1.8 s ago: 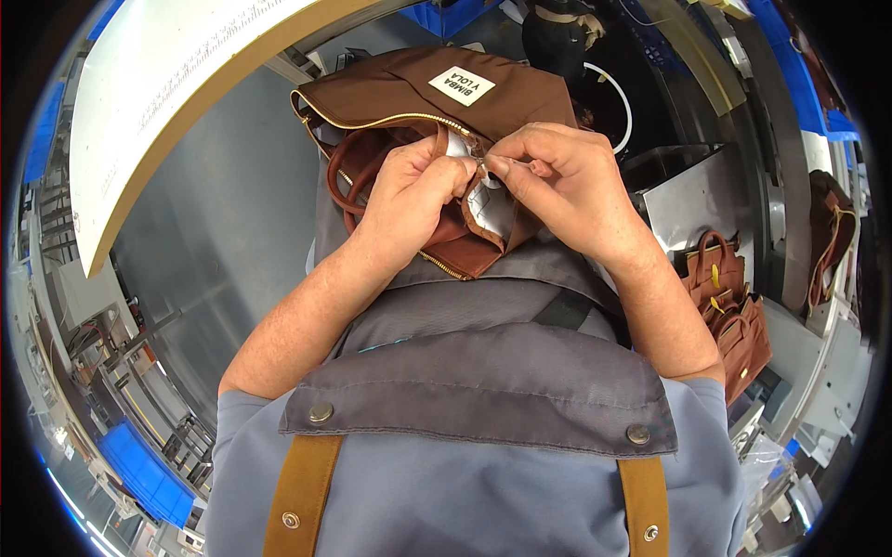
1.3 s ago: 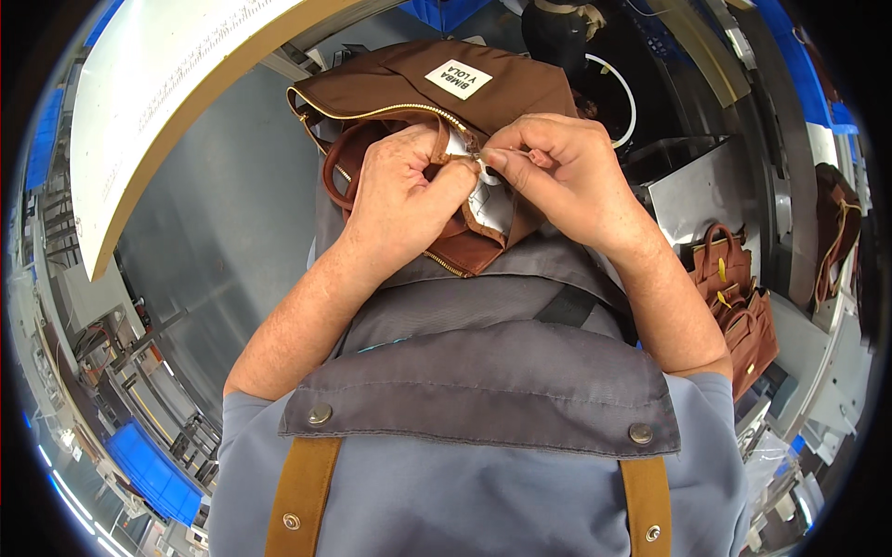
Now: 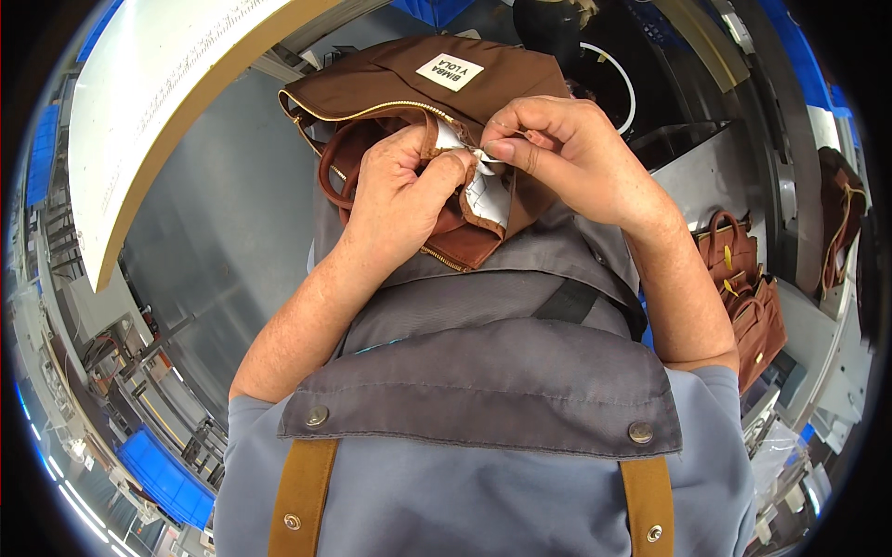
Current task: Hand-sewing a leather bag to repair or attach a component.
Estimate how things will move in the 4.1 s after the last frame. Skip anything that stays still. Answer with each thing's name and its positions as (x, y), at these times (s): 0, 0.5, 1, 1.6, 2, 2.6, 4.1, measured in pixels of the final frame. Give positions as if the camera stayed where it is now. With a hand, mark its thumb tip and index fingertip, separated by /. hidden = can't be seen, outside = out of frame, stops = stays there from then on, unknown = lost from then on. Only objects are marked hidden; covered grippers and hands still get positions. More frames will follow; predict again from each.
thin metal needle tool: (514, 135) (514, 132) (503, 152) (491, 138) (474, 153) (489, 147) (488, 162)
right hand: (494, 147)/(489, 146) (495, 144)/(490, 142) (496, 168)/(489, 143) (502, 150)/(494, 128) (487, 150)/(491, 138) (490, 157)/(482, 136) (496, 155)/(488, 149)

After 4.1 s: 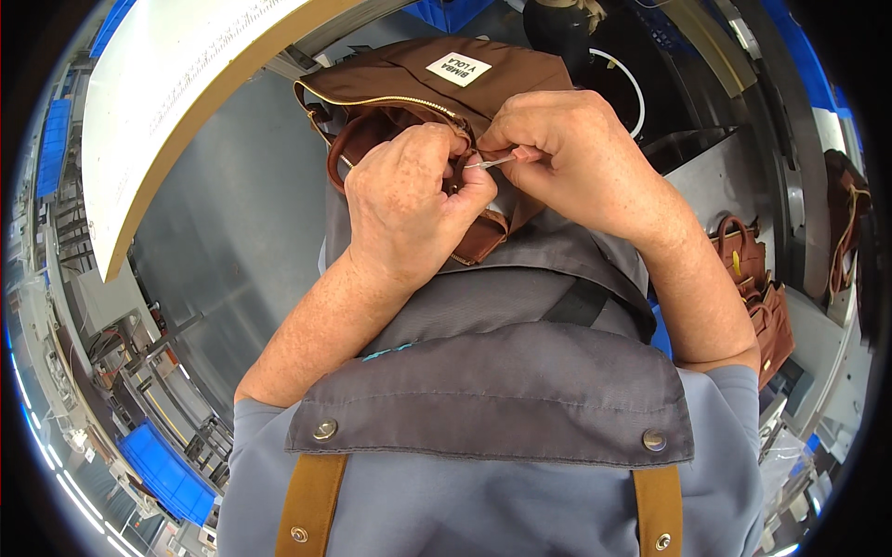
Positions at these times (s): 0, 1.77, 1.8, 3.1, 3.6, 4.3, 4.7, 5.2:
thin metal needle tool: (498, 160) (500, 161) (500, 161) (521, 144) (519, 137) (517, 128) (510, 137) (502, 148)
right hand: (505, 153)/(497, 148) (497, 155)/(492, 151) (498, 155)/(493, 151) (486, 157)/(482, 151) (490, 151)/(490, 148) (488, 151)/(487, 151) (485, 153)/(485, 151) (485, 158)/(490, 152)

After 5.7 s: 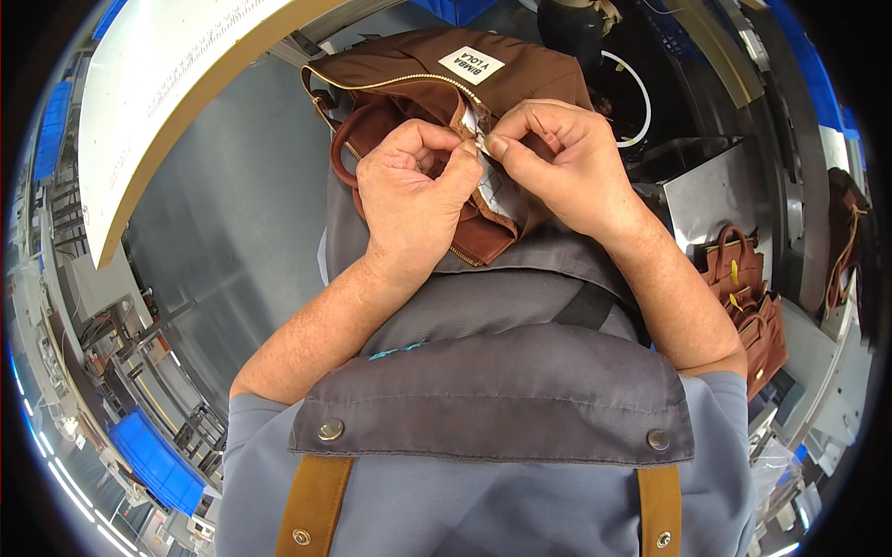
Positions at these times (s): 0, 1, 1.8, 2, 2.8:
thin metal needle tool: (519, 142) (520, 132) (512, 121) stops
right hand: (492, 151)/(496, 152) (488, 139)/(529, 155) (489, 129)/(526, 152) (482, 134)/(526, 150) (484, 126)/(523, 156)

